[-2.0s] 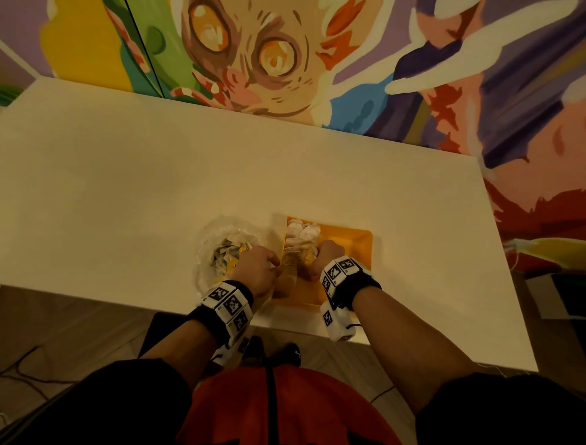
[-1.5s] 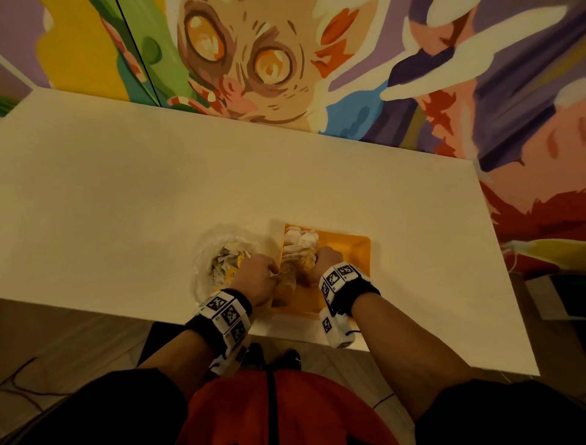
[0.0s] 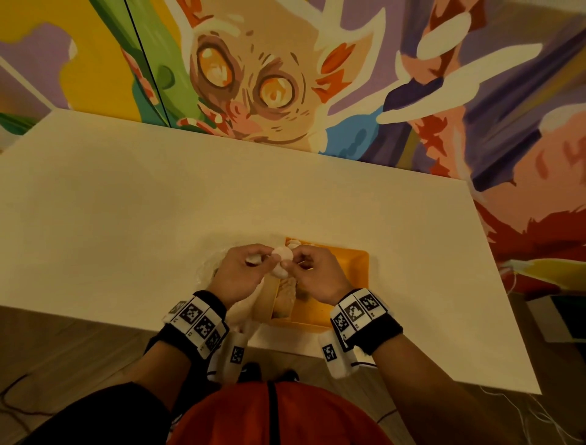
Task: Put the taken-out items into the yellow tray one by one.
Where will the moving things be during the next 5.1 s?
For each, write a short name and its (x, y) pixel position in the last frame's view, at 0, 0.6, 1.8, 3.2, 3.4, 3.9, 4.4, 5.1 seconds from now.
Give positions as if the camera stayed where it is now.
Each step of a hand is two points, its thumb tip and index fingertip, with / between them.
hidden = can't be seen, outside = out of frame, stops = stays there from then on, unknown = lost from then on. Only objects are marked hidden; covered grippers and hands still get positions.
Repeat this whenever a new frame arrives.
white tea bag: (282, 258) (306, 274) (307, 279) hidden hidden hidden hidden hidden
tea bag with yellow tag: hidden hidden hidden (268, 267) (274, 272) (283, 264) (291, 265) (304, 280)
left hand: (278, 254)/(281, 255) (277, 264)/(277, 265) (282, 282)/(276, 279) (282, 290)/(278, 251) (279, 286)/(274, 249) (278, 261)/(282, 261) (286, 255)/(292, 255) (280, 269)/(282, 266)
right hand: (283, 260)/(284, 263) (303, 279)/(310, 282) (306, 292)/(315, 274) (269, 276)/(263, 258) (269, 273)/(267, 269) (281, 267)/(284, 265) (289, 271)/(295, 277) (300, 280)/(303, 280)

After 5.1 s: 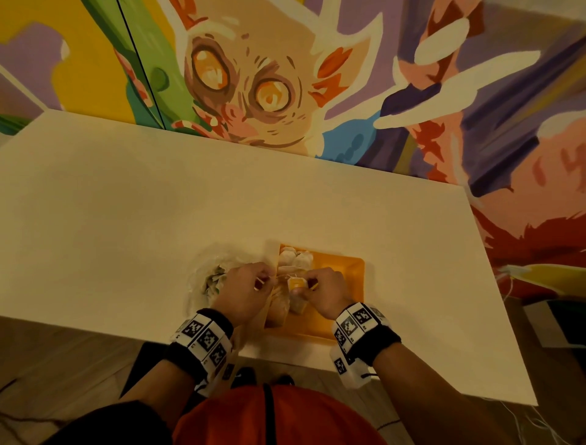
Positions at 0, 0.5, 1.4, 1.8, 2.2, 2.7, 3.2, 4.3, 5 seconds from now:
left hand: (274, 278)/(276, 275) (273, 298)/(277, 290) (282, 294)/(287, 297) (281, 294)/(284, 301) (281, 299)/(284, 296) (274, 298)/(280, 290) (211, 293)/(229, 279) (216, 291)/(225, 285) (213, 273)/(225, 275)
right hand: (294, 289)/(297, 289) (307, 316)/(309, 310) (298, 299)/(311, 284) (297, 296)/(305, 282) (294, 269)/(309, 265) (300, 260)/(306, 258) (263, 271)/(254, 269) (237, 314)/(233, 315) (227, 275)/(230, 282)

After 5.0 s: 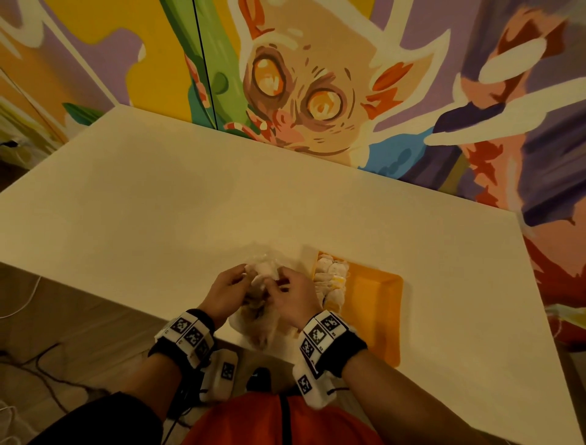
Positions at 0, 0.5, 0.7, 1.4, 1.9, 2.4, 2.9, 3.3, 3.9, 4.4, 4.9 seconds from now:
white tea bag: hidden (277, 274) (279, 276) (277, 281) (301, 283) (318, 280) (328, 290) (334, 313) (336, 310) (336, 302) (334, 313)
white tea bag: hidden hidden hidden (240, 261) (266, 271) (289, 273) (300, 278) (302, 287) (306, 294) (307, 294) (302, 284)
bunch of tea bags: (260, 274) (260, 281) (253, 276) (248, 277) (271, 278) hidden hidden hidden hidden hidden hidden
left hand: (254, 271)/(265, 274) (267, 293)/(271, 281) (257, 284)/(264, 275) (262, 259)/(260, 273) (286, 281)/(284, 282) (310, 280)/(309, 280) (319, 283)/(316, 284) (327, 293)/(314, 299) (309, 300)/(299, 298) (307, 301)/(301, 301) (310, 291)/(306, 292)
right hand: (267, 275)/(269, 282) (275, 275)/(272, 284) (278, 278)/(278, 288) (279, 280)/(278, 279) (297, 280)/(297, 279) (313, 284)/(312, 283) (323, 300)/(324, 299) (335, 327)/(340, 328) (332, 320)/(339, 317) (339, 301)/(347, 306) (334, 294)/(341, 283)

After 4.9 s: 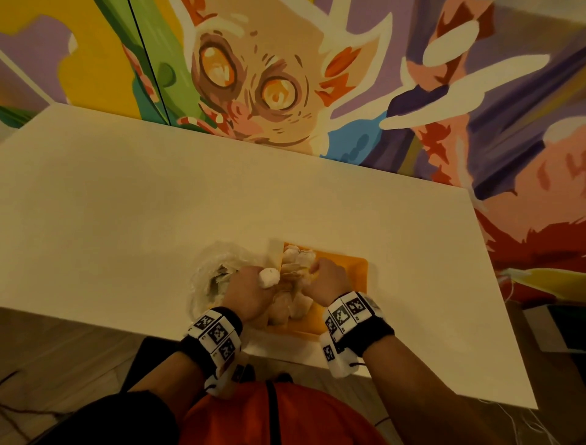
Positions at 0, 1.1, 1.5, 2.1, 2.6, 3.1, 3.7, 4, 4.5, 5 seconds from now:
white tea bag: (268, 277) (271, 259) (287, 266) (294, 278) (302, 309) (301, 302) (303, 293) (300, 304) stops
white tea bag: hidden hidden hidden hidden hidden hidden hidden (272, 268) (282, 266) (284, 264)
bunch of tea bags: hidden (256, 274) (255, 266) (264, 265) (268, 280) (269, 282) (270, 281) (262, 271) (258, 271) (259, 262)
left hand: (277, 283)/(273, 285) (276, 271)/(276, 272) (279, 270)/(281, 255) (284, 261)/(283, 272) (281, 285)/(268, 287) (275, 290)/(265, 294) (275, 290)/(268, 293) (280, 280)/(273, 281) (281, 274)/(276, 265) (279, 259)/(282, 259)
right hand: (302, 284)/(308, 271) (281, 249)/(285, 254) (290, 255)/(290, 253) (291, 283)/(294, 284) (307, 322)/(311, 320) (301, 314)/(308, 305) (297, 309)/(310, 294) (296, 270)/(305, 268) (287, 265)/(292, 263) (285, 270)/(289, 272)

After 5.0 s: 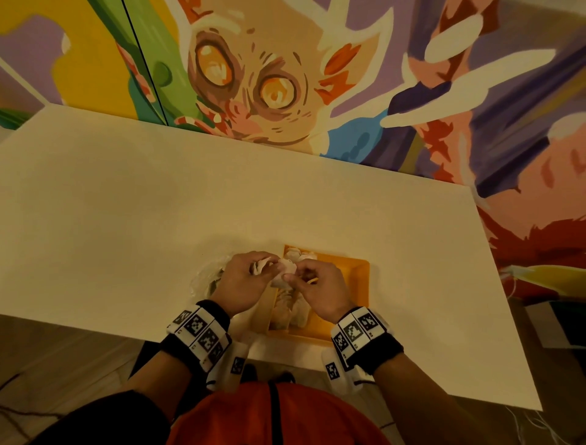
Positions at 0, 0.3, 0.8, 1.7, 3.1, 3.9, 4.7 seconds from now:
white tea bag: (285, 269) (292, 271) (303, 314) (304, 305) (299, 323) hidden hidden
white tea bag: hidden hidden hidden hidden (271, 286) (290, 284) (300, 322)
bunch of tea bags: (259, 267) (262, 269) (265, 283) (271, 295) (259, 293) (261, 278) (266, 300)
left hand: (280, 263)/(282, 263) (282, 264)/(285, 265) (278, 289)/(267, 298) (277, 301)/(264, 295) (283, 302)/(281, 300) (285, 278)/(284, 277) (277, 305)/(269, 305)
right hand: (286, 274)/(290, 276) (283, 276)/(287, 277) (301, 322)/(310, 323) (303, 304)/(307, 308) (271, 285)/(274, 281) (285, 289)/(285, 284) (304, 324)/(311, 327)

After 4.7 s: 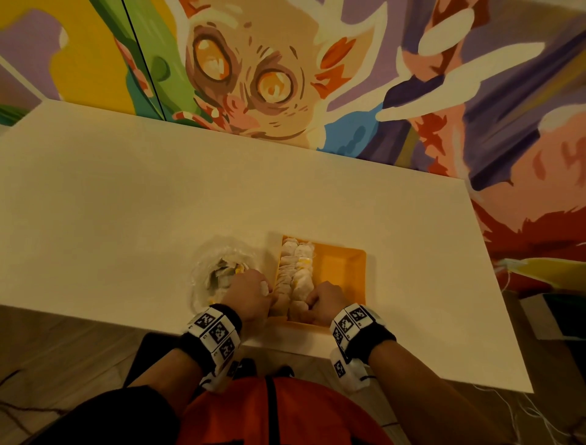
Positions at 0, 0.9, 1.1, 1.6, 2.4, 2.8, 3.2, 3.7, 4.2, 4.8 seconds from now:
white tea bag: (299, 310) (301, 294) (301, 293) (302, 289) (297, 308) (297, 308) (297, 308) hidden hidden hidden
tea bag with yellow tag: hidden hidden hidden hidden (258, 280) (268, 265) (281, 264) (295, 299) (298, 309) (298, 304)
bunch of tea bags: (265, 288) (267, 289) (267, 289) (265, 288) (255, 285) (257, 285) (254, 270) (258, 282) (266, 285) (266, 285)
left hand: (276, 292)/(268, 293) (268, 299)/(269, 296) (268, 301)/(270, 297) (274, 296)/(271, 293) (280, 294)/(278, 272) (279, 287)/(276, 277) (276, 268)/(278, 269) (273, 283)/(271, 279) (275, 298)/(270, 289) (270, 297)/(270, 291)
right hand: (303, 312)/(309, 315) (295, 306)/(310, 287) (296, 306)/(309, 287) (298, 289)/(305, 288) (262, 280)/(259, 276) (278, 255)/(276, 254) (280, 262)/(280, 255) (299, 299)/(302, 297) (300, 313)/(306, 311) (295, 308)/(308, 283)

